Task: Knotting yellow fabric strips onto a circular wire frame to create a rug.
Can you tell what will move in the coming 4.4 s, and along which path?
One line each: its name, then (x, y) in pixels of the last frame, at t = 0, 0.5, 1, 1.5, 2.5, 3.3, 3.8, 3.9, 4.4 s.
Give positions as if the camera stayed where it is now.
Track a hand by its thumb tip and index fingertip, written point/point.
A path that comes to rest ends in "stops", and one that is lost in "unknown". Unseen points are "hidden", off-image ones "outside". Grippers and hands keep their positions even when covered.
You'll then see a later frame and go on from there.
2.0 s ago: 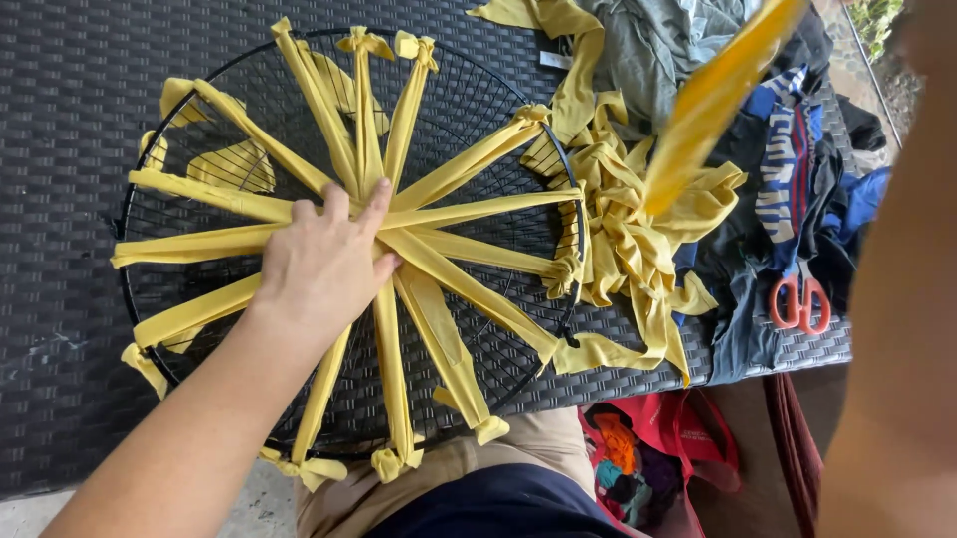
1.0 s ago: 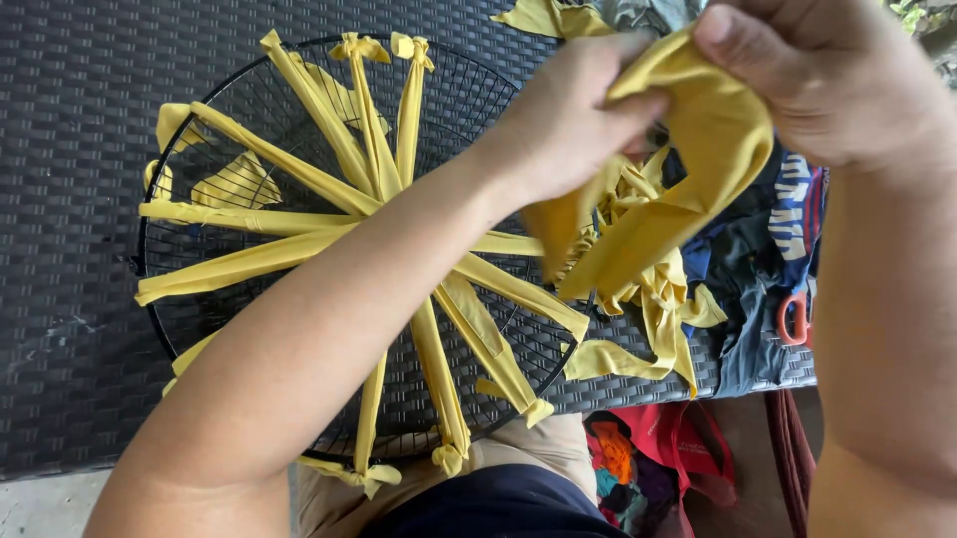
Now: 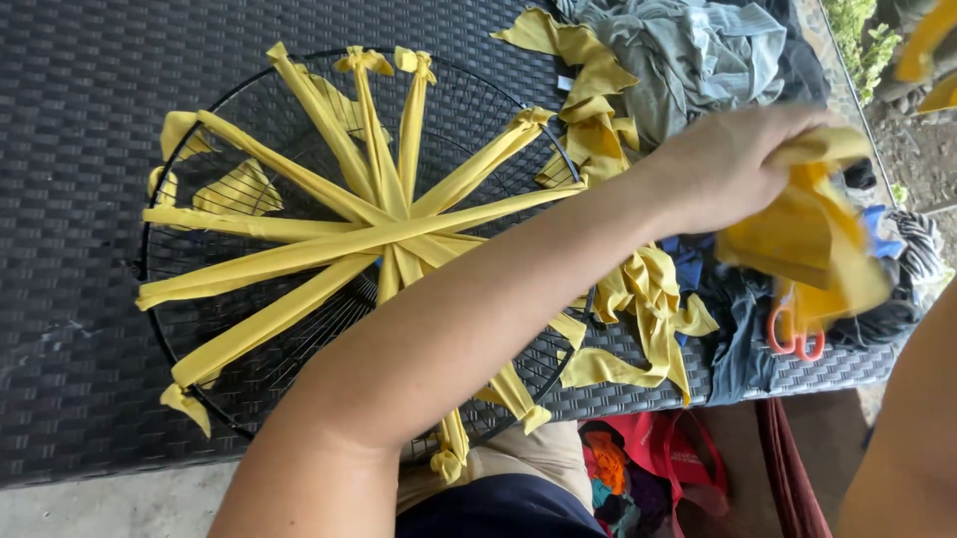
long yellow fabric strip: (800, 209) (614, 119) (326, 50) (379, 109) (383, 187) (407, 220) (375, 178) (420, 192) (452, 239)
wide yellow fabric strip: (927, 52) (691, 181) (703, 111) (699, 119) hidden (442, 267) (609, 205) (643, 205) (652, 243)
left hand: (784, 161)/(824, 131) (618, 73)/(606, 117) (392, 10)/(422, 34) outside/(448, 4) (218, 97)/(170, 45) (387, 192)/(367, 161) (334, 149)/(328, 154) (347, 159)/(338, 158) (233, 269)/(245, 263)
right hand: (902, 86)/(887, 105) (675, 84)/(665, 109) outside/(772, 21) (692, 6)/(684, 41) (672, 66)/(681, 68) (591, 209)/(594, 198) (709, 148)/(691, 174) (740, 133)/(723, 150) (737, 133)/(727, 143)

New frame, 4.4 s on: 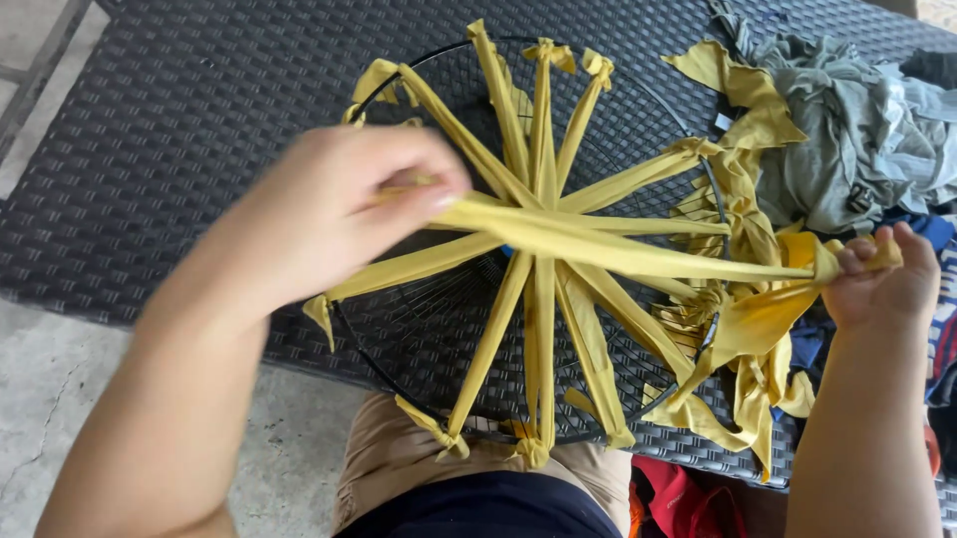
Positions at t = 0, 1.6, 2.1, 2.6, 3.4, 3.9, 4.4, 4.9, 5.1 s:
round wire frame with yellow fabric spokes: (526, 236) (526, 236) (526, 236) (526, 236) (526, 236) (528, 196) (515, 201) (513, 202) (507, 202)
long yellow fabric strip: (583, 244) (529, 202) (492, 201) (440, 200) (455, 244) (454, 234) (452, 233) (451, 228) (446, 226)
wide yellow fabric strip: (763, 314) hidden (838, 305) stops
left hand: (446, 202)/(450, 201) outside/(511, 14) unknown

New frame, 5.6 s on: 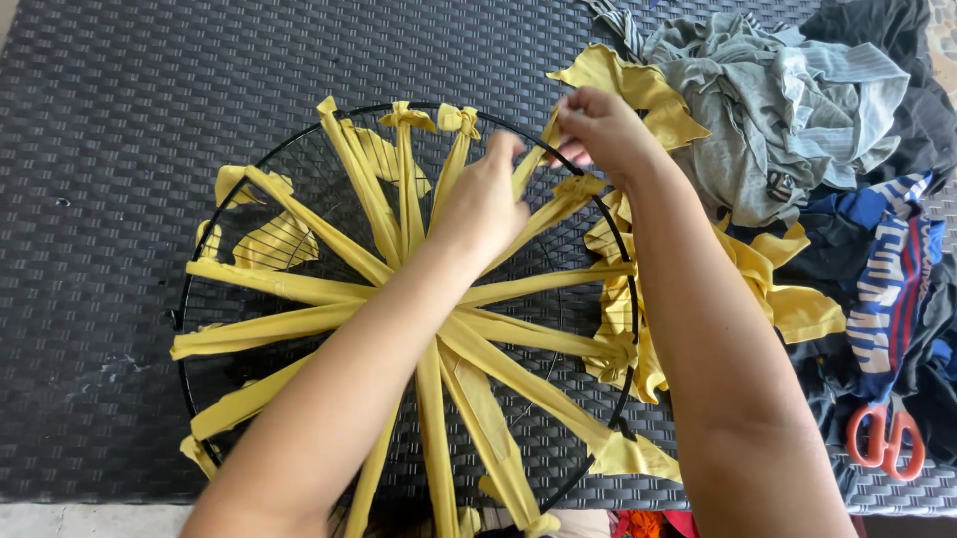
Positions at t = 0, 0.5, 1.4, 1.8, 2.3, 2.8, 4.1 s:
round wire frame with yellow fabric spokes: (410, 314) (422, 323) (420, 337) (428, 317) (437, 311) (435, 310) (434, 323)
long yellow fabric strip: (526, 167) (431, 307) (518, 181) (358, 351) (362, 340) (360, 339) (403, 308)
left hand: (513, 205)/(512, 156) (348, 433)/(352, 402) (484, 238)/(476, 215) (516, 160)/(516, 145) (537, 144)/(528, 161) (544, 165)/(538, 175) (269, 472)/(278, 446)
right hand: (555, 119)/(553, 122) (572, 87)/(568, 91) (548, 135)/(547, 141) (553, 134)/(554, 141) (561, 111)/(549, 139) (555, 126)/(548, 144) (571, 87)/(567, 90)

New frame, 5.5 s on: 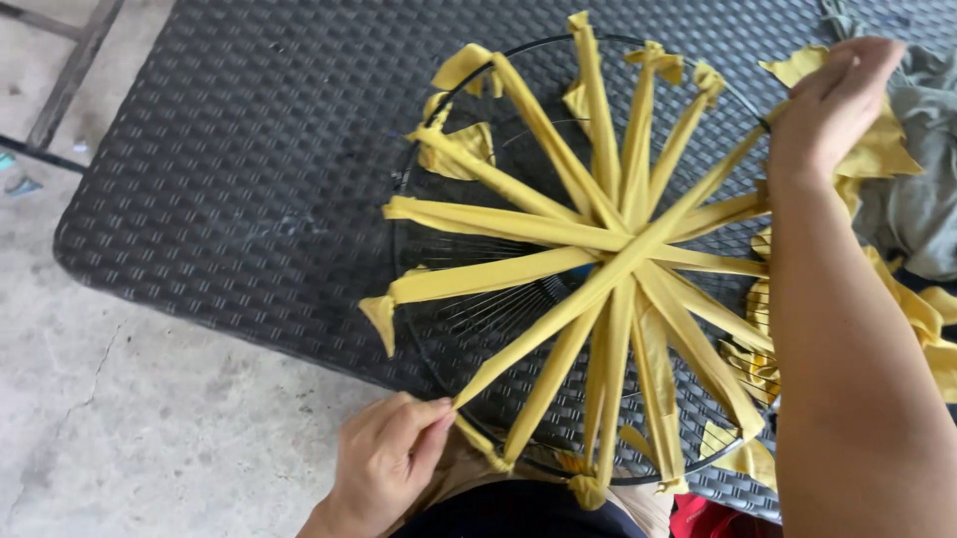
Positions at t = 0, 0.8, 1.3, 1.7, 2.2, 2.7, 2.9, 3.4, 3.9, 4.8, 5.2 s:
round wire frame with yellow fabric spokes: (606, 262) (614, 251) (622, 253) (622, 253) (622, 253) (626, 245) (610, 246) (615, 233) (616, 234) (615, 228) (609, 225)
long yellow fabric strip: (613, 272) (599, 278) (622, 299) (619, 264) (523, 307) stops
knotted yellow fabric strip: (550, 381) (550, 381) (550, 381) (550, 381) (545, 353) (550, 341) (552, 337) (564, 326) (564, 329) (563, 322) (544, 317)
left hand: (449, 409)/(440, 402) (447, 384)/(439, 378) (478, 433)/(479, 420) (437, 329)/(438, 313) (483, 448)/(472, 440) (466, 439)/(458, 427) (449, 433)/(441, 427) (486, 446)/(475, 436) (475, 411)/(470, 407) (509, 417)/(501, 406) (487, 395)/(488, 406)
right hand: (852, 60)/(844, 60) (778, 103)/(783, 100) (814, 94)/(818, 87) (819, 86)/(830, 77) (525, 440)/(520, 424) (492, 436)/(482, 406) (498, 434)/(495, 407) (515, 429)/(514, 404) (515, 434)/(510, 411) (528, 413)/(541, 408) (514, 409)/(507, 391)

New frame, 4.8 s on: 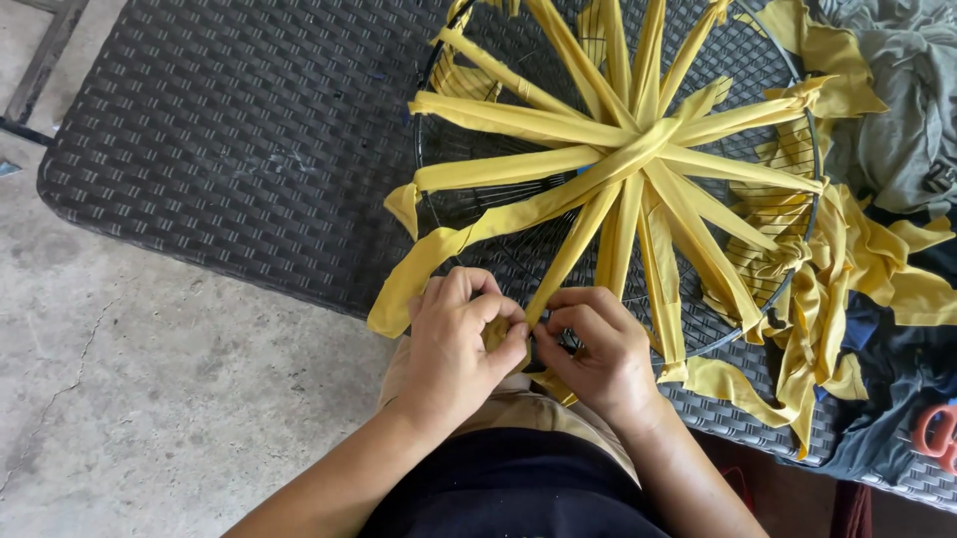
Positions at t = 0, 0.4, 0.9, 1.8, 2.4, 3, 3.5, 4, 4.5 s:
knotted yellow fabric strip: (570, 251) (552, 247) (532, 253) (510, 240) (514, 243) (518, 245) (539, 261) (555, 264) (563, 264)
left hand: (524, 334)/(517, 324) (504, 312)/(504, 325) (497, 323)/(491, 301) (459, 279)/(454, 279) (474, 310)/(459, 286) (478, 307)/(466, 300) (468, 374)/(460, 370) (498, 348)/(498, 335) (497, 349)/(499, 328)
right hand: (542, 331)/(557, 322) (529, 329)/(522, 310) (546, 305)/(527, 289) (513, 288)/(532, 289) (503, 300)/(495, 297) (510, 311)/(503, 307) (485, 390)/(482, 352) (484, 422)/(477, 391) (499, 427)/(489, 400)

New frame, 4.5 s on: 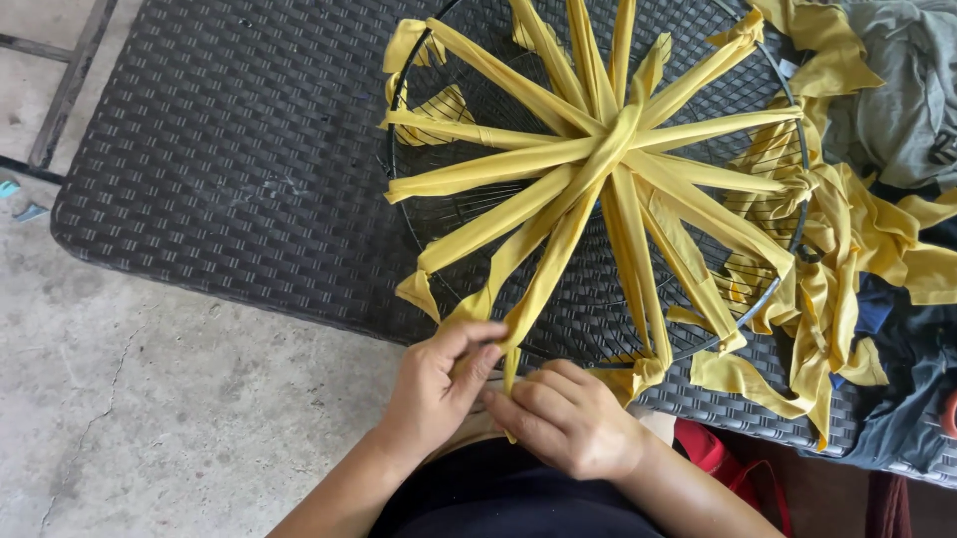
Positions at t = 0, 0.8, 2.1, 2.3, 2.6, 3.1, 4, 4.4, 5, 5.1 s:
round wire frame with yellow fabric spokes: (598, 157) (600, 154) (608, 138) (608, 138) (608, 138) (611, 135) (605, 139) stops
knotted yellow fabric strip: (553, 262) (530, 259) (527, 250) (528, 249) (528, 254) (527, 254) (530, 249) (525, 254) stops
left hand: (499, 350)/(500, 330) (490, 320)/(472, 301) (496, 325)/(493, 323) (499, 327)/(495, 317) (506, 331)/(502, 316) (508, 324)/(499, 316) (508, 333)/(493, 327) (507, 334)/(493, 324) (505, 337)/(490, 342) (507, 338)/(494, 344)
right hand: (507, 426)/(492, 399) (534, 417)/(533, 407) (551, 297)/(554, 280) (561, 307)/(525, 281) (554, 318)/(535, 308) (540, 315)/(523, 306) (534, 321)/(515, 296) (535, 324)/(527, 304) (525, 352)/(507, 320) (526, 352)/(507, 318)

